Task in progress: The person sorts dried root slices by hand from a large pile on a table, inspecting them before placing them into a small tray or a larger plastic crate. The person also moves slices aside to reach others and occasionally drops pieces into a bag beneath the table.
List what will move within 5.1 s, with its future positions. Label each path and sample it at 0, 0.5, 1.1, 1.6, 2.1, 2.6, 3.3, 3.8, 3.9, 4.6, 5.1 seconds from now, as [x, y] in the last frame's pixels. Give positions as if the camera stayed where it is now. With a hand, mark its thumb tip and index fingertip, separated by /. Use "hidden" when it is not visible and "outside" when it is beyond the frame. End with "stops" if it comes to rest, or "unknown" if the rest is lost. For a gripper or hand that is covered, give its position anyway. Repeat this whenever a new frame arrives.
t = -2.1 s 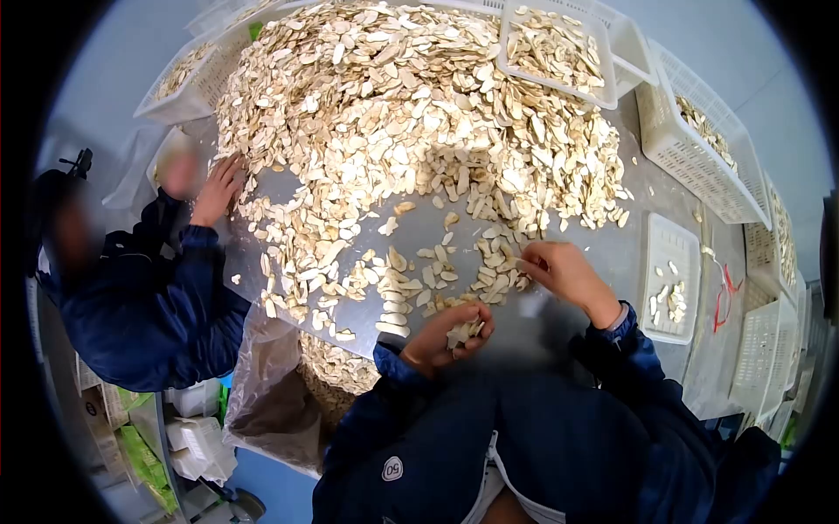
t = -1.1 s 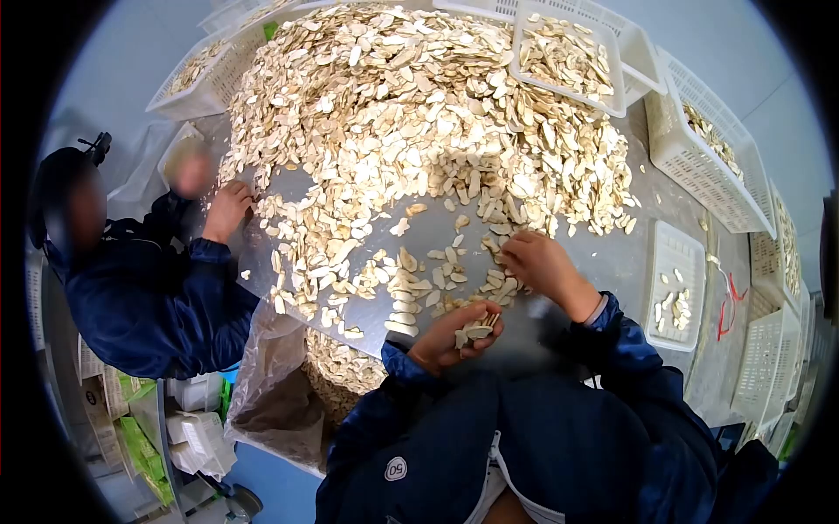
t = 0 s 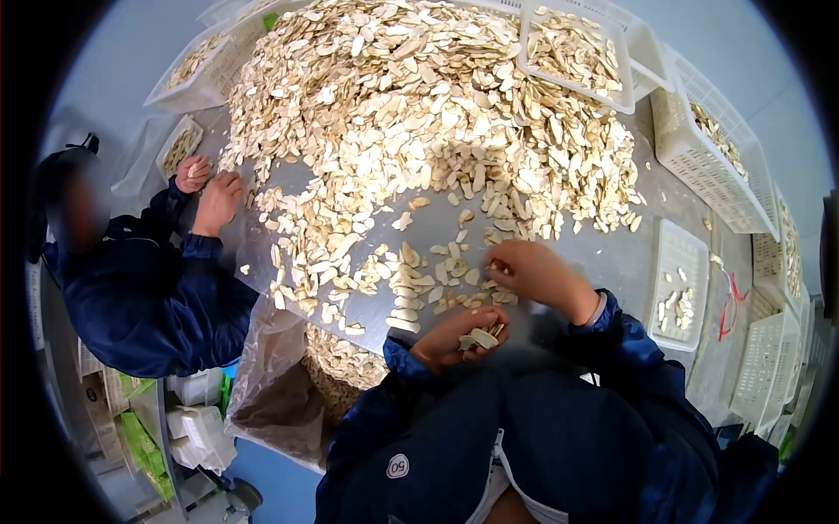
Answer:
handful of dried root slices: [481, 338] [480, 334] [478, 328] [468, 355] [471, 350] [472, 350] [472, 349] [470, 347] [470, 348] [436, 361] [470, 307]
small dried root slice: hidden hidden hidden hidden hidden [512, 293] [523, 283] [510, 325] [523, 327] [532, 304] [537, 290]
left hand: [491, 311]/[503, 323] [486, 305]/[502, 317] [479, 295]/[498, 312] [477, 326]/[490, 348] [481, 320]/[494, 339] [480, 320]/[494, 337] [482, 319]/[496, 337] [479, 319]/[493, 332] [479, 319]/[492, 333] [439, 333]/[452, 347] [466, 276]/[483, 276]
right hand: [494, 271]/[493, 261] [503, 255]/[506, 250] [494, 283]/[500, 278] [523, 287]/[522, 272] [508, 289]/[504, 275] [517, 299]/[512, 286] [524, 294]/[524, 300] [517, 334]/[519, 335] [526, 334]/[524, 339] [479, 324]/[478, 315] [536, 272]/[521, 279]

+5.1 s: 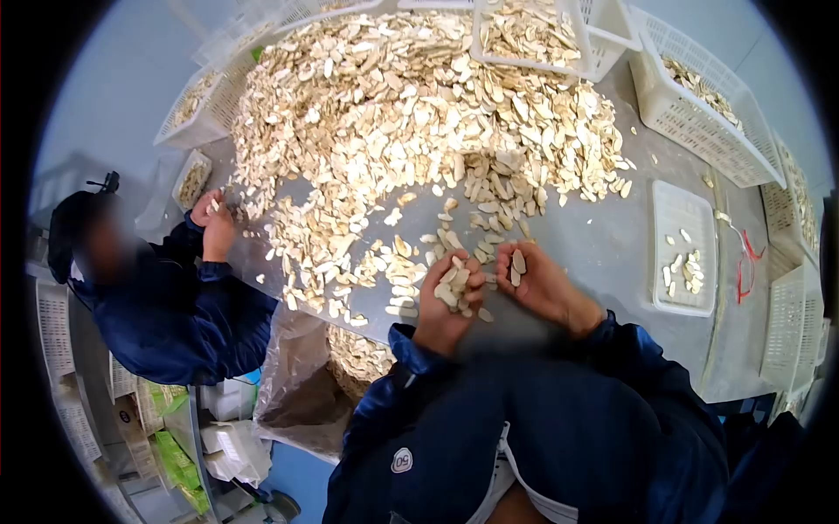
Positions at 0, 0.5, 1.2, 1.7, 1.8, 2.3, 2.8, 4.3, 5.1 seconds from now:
left hand: [447, 256]/[462, 254] [537, 242]/[532, 228] [521, 325]/[530, 312] [460, 281]/[459, 268] [437, 283]/[436, 272] [350, 305]/[336, 294] [379, 274]/[377, 263] [446, 259]/[448, 250] [477, 285]/[488, 273]
right hand: [516, 245]/[502, 254] [514, 240]/[500, 232] [689, 228]/[699, 211] [500, 268]/[502, 231] [469, 264]/[466, 230] [358, 282]/[344, 258] [445, 230]/[436, 217] [508, 205]/[506, 198] [503, 199]/[502, 194]

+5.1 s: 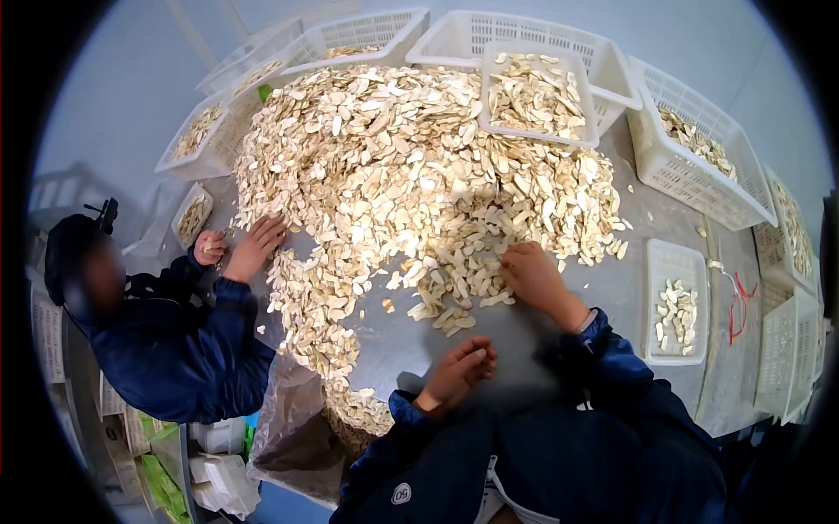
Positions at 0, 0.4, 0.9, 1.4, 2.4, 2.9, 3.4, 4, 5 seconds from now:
oval dried root slice: hidden hidden hidden hidden hidden hidden [484, 307] [472, 346] [474, 349]
left hand: [479, 353]/[489, 341] [479, 348]/[491, 336] [487, 362]/[498, 361] [481, 352]/[494, 347] [476, 344]/[486, 334] [452, 347]/[453, 336] [462, 337]/[470, 331] [458, 336]/[466, 331] [472, 352]/[475, 358]
right hand: [505, 270]/[504, 265] [510, 329]/[513, 324] [532, 271]/[530, 266] [523, 286]/[522, 283] [493, 354]/[494, 344] [474, 289]/[473, 280] [488, 298]/[482, 300] [481, 341]/[471, 335] [480, 346]/[481, 345]

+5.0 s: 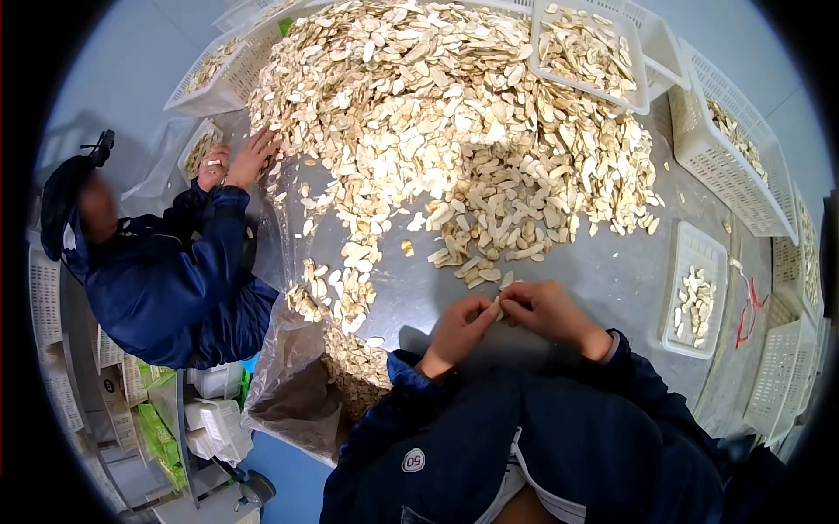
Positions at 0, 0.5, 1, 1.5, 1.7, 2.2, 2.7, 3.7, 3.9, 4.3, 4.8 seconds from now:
handful of dried root slices: hidden hidden hidden hidden hidden hidden [419, 327] [438, 304] [437, 320] stops
left hand: [496, 309]/[498, 316] [447, 302]/[447, 297] [437, 267]/[436, 263] [423, 290]/[416, 286] [470, 328]/[469, 321] [447, 308]/[451, 304] [417, 304]/[427, 301] [426, 281]/[444, 278] [431, 296]/[446, 292] [425, 286]/[438, 280] [437, 295]/[447, 286]
right hand: [508, 303]/[507, 303] [481, 293]/[482, 277] [467, 270]/[470, 255] [449, 253]/[448, 245] [460, 253]/[464, 247] [469, 291]/[476, 289] [461, 287]/[461, 281] [447, 255]/[445, 251] [451, 213]/[449, 208] [452, 273]/[452, 274] [465, 236]/[470, 235]

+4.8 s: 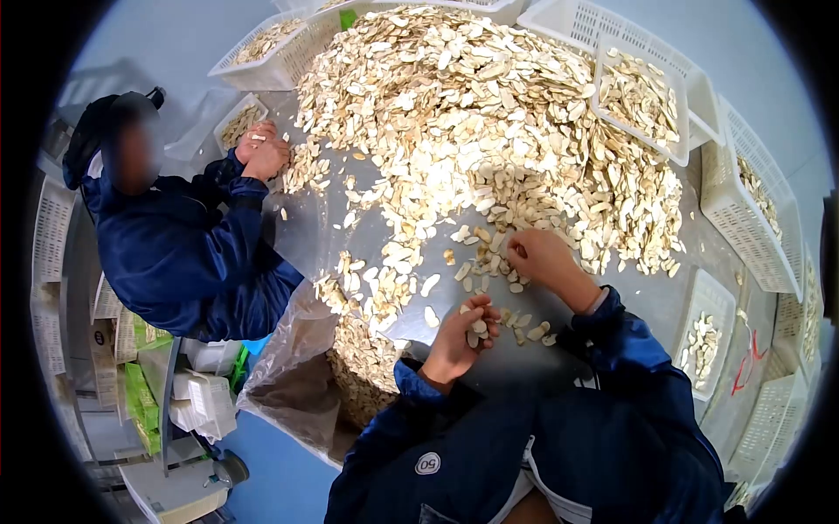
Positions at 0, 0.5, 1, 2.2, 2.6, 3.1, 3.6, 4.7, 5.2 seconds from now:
left hand: [477, 306]/[487, 299] [478, 314]/[486, 312] [486, 316]/[493, 317] stops
right hand: [510, 254]/[514, 254] [507, 238]/[505, 233] [502, 266]/[500, 259] [512, 288]/[511, 289] [531, 294]/[529, 290] [533, 271]/[534, 267] [517, 269]/[522, 264] [516, 292]/[516, 300] [516, 279]/[522, 278]

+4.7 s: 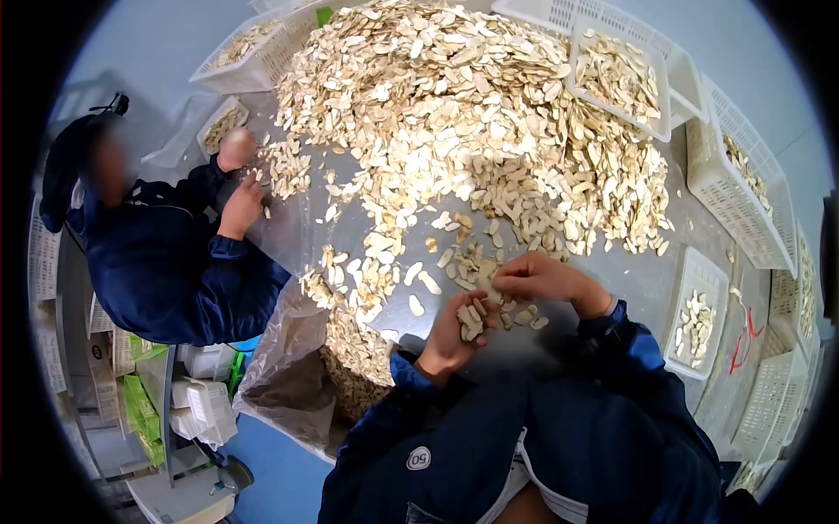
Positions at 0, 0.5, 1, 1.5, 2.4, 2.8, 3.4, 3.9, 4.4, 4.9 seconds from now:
long dried root slice: hidden hidden hidden hidden [450, 237] [427, 225] [431, 229] [450, 236] [443, 236] hidden
left hand: [466, 291]/[484, 295] [465, 295]/[482, 301] [463, 297]/[480, 299] [464, 301]/[481, 302] [453, 299]/[467, 310] [461, 312]/[471, 302] [457, 302]/[472, 296] stops
right hand: [498, 276]/[499, 284] [499, 263]/[506, 261] [484, 254]/[485, 245] [451, 235]/[451, 227] [464, 225]/[467, 222] [447, 239]/[445, 219] [440, 231]/[447, 243] [459, 245]/[464, 232] [461, 238]/[464, 233] [442, 261]/[426, 254]

